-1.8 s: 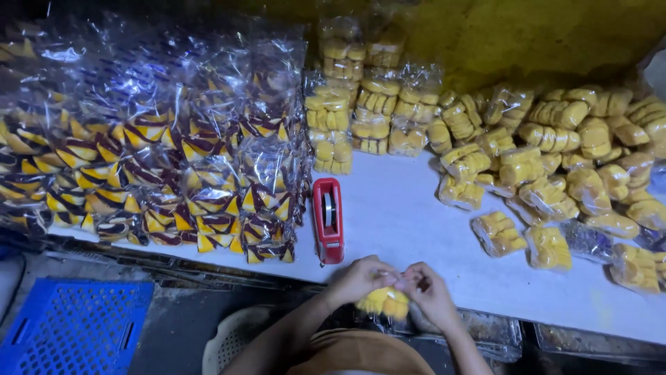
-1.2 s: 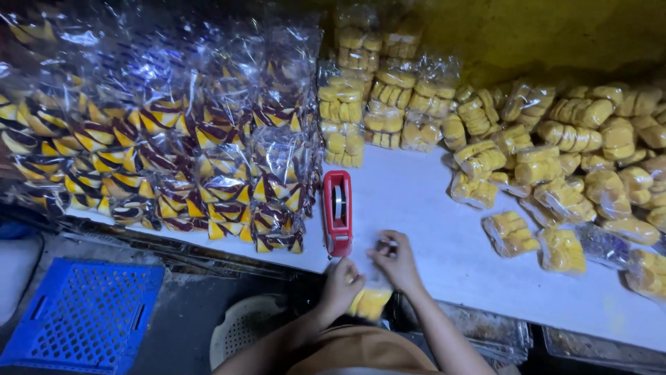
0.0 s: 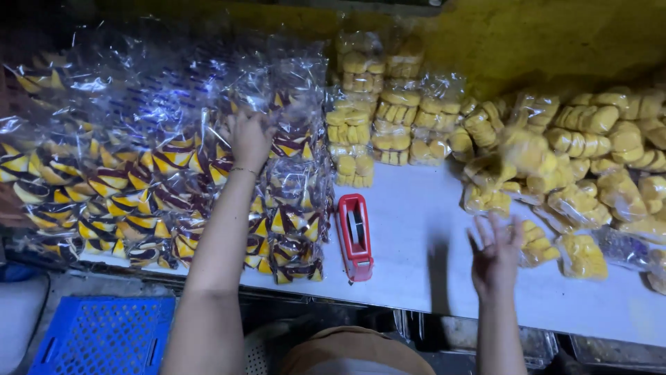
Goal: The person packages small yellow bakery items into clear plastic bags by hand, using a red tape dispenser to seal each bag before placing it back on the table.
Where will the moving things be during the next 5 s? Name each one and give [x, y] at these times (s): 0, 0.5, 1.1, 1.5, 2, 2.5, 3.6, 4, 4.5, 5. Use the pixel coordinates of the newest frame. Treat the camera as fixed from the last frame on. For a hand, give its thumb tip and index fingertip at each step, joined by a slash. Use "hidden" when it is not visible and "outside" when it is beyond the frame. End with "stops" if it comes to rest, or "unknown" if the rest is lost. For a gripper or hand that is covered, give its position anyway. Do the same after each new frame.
bag of purple and yellow pastries: [290, 141] [331, 139] [600, 258] [595, 264] [487, 208] [308, 152] [287, 145] stops
clear bag of yellow pastries: [429, 149] [429, 149] [429, 149] [429, 149] [429, 149] [429, 149] [457, 169] [422, 323] [405, 331] [396, 333]
left hand: [274, 130]/[266, 124] [340, 117]/[333, 128] outside/[664, 224] outside/[653, 235] [520, 158]/[507, 167] [290, 108]/[296, 112] [452, 160]/[459, 161] [434, 289]/[431, 283] [407, 310]/[411, 304] [391, 312]/[386, 309]
right hand: [499, 225]/[514, 217] [486, 312]/[480, 306] outside/[519, 370] outside/[522, 369] [498, 326]/[492, 321] [476, 301]/[470, 297] [502, 327]/[494, 329] [430, 308]/[425, 307] [402, 296]/[404, 288] [398, 308]/[387, 305]

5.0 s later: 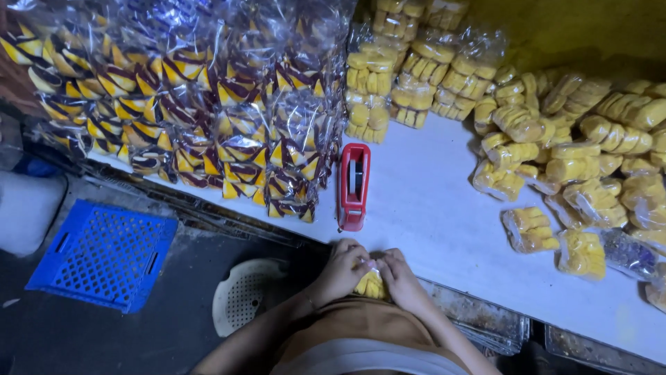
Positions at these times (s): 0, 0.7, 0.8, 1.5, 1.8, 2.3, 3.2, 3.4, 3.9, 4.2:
clear bag of yellow pastries: [370, 282] [353, 260] [358, 255] [621, 75] [622, 42] hidden hidden hidden hidden hidden
clear bag of yellow pastries: [370, 72] [370, 72] [370, 72] [378, 74] [409, 79] [371, 258] [375, 277] [367, 278] [349, 252] [396, 228]
left hand: [372, 264]/[367, 261] [342, 238]/[333, 242] [347, 230]/[338, 233] [370, 62]/[347, 53] [421, 60]/[425, 79] [391, 230]/[384, 238] [379, 263]/[371, 260] [368, 258]/[358, 260] [336, 231]/[336, 225] [389, 206]/[389, 198]
right hand: [379, 261]/[370, 258] [364, 230]/[361, 228] [364, 238]/[364, 241] [483, 234]/[482, 214] [428, 237]/[424, 232] [385, 255]/[378, 254] [388, 262]/[387, 269] [371, 256]/[377, 261] [363, 230]/[357, 228] [403, 212]/[411, 211]

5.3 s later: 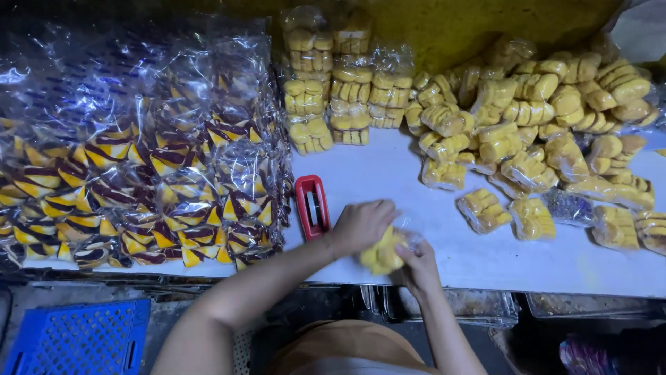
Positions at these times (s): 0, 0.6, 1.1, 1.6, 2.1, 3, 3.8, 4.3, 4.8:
clear bag of yellow pastries: [383, 250] [346, 312] [345, 310] [340, 309] [318, 298] [516, 59] hidden hidden hidden
clear bag of yellow pastries: [310, 135] [310, 135] [310, 135] [310, 135] [310, 135] [318, 137] [343, 305] [349, 311] [353, 303]
left hand: [393, 217]/[389, 214] [354, 277]/[347, 278] [348, 290]/[349, 284] [335, 289]/[331, 292] [310, 276]/[301, 277] [298, 130]/[297, 130] [350, 268]/[352, 266] [347, 294]/[351, 286] [349, 284]/[340, 290]
right hand: [394, 245]/[401, 229] [357, 296]/[356, 300] [354, 269]/[353, 268] [339, 283]/[345, 295] [320, 261]/[329, 260] [445, 220]/[463, 200] [354, 294]/[343, 294] [346, 272]/[350, 265] [357, 279]/[360, 288]

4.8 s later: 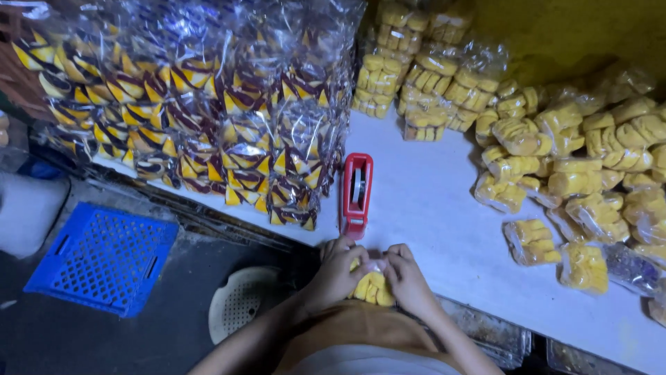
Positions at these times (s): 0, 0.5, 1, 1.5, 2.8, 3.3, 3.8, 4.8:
clear bag of yellow pastries: [373, 285] [350, 278] [404, 233] outside hidden hidden hidden hidden
clear bag of yellow pastries: [426, 120] [426, 120] [426, 120] [433, 118] [366, 285] [370, 282] [347, 269] hidden
clear bag of yellow pastries: [401, 23] [401, 23] [401, 23] [401, 23] [401, 23] [401, 23] [401, 23] [426, 10]
left hand: [375, 266]/[364, 269] [345, 254]/[336, 253] [403, 234]/[394, 215] [417, 105]/[424, 105] [372, 262]/[377, 253] [370, 261]/[357, 266] [338, 246]/[328, 247] outside
right hand: [384, 263]/[384, 273] [354, 225]/[360, 229] [413, 227]/[419, 223] [471, 234]/[475, 214] [375, 263]/[384, 256] [378, 258]/[385, 268] [359, 231]/[366, 238] [454, 255]/[448, 251]

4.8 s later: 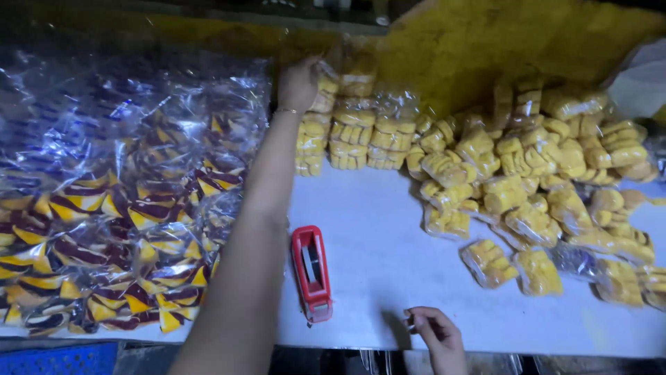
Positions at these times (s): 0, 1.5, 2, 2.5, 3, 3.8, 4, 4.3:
clear bag of yellow pastries: [324, 83] outside [333, 372] [355, 325] [502, 140] hidden hidden hidden
clear bag of yellow pastries: [310, 138] [310, 138] [310, 138] [310, 138] [309, 138] [344, 359] [341, 363] [340, 374]
left hand: [316, 65]/[321, 59] [336, 368]/[334, 369] [321, 347]/[310, 353] [348, 329]/[350, 327] [290, 118]/[277, 117] [349, 311]/[346, 326] [342, 352]/[340, 344] [338, 356]/[338, 344]
right hand: [418, 317]/[411, 313] [345, 363]/[344, 365] [304, 299]/[304, 297] [356, 303]/[360, 284] [499, 265]/[529, 235] [351, 351]/[356, 355] [350, 333]/[340, 332] [339, 357]/[344, 343]

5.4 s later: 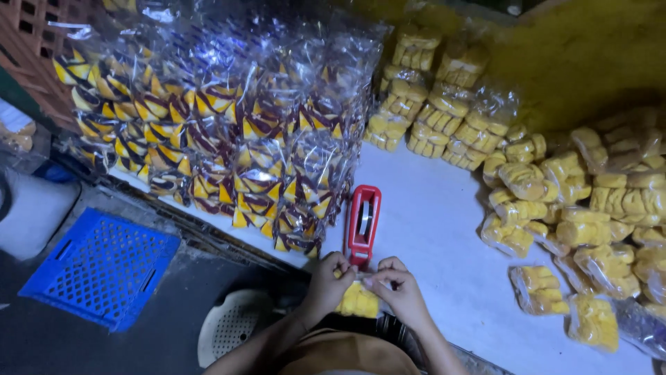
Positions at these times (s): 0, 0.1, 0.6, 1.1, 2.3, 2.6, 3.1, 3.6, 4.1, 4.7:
clear bag of yellow pastries: [356, 298] [376, 284] [631, 142] hidden hidden hidden hidden hidden hidden hidden
clear bag of yellow pastries: [385, 131] [385, 131] [399, 131] [428, 171] [354, 322] [359, 316] [347, 300] [410, 242] [660, 94] hidden
clear bag of yellow pastries: [461, 67] [461, 67] [461, 67] [461, 67] [461, 67] [461, 67] [461, 67] [461, 67] [473, 58] [392, 285]
left hand: [353, 268]/[342, 275] [373, 268]/[364, 275] [392, 119]/[381, 101] [433, 149]/[442, 152] [364, 301]/[368, 292] [363, 296]/[355, 296] [344, 276]/[334, 279] [398, 232]/[394, 233] [484, 33]/[465, 33] [428, 261]/[425, 257]
right hand: [367, 282]/[365, 280] [385, 264]/[390, 246] [570, 271]/[590, 237] [443, 269]/[446, 264] [368, 303]/[374, 289] [371, 294]/[370, 299] [360, 260]/[363, 266] [416, 245]/[420, 237] [472, 310]/[484, 294] [412, 278]/[409, 277]

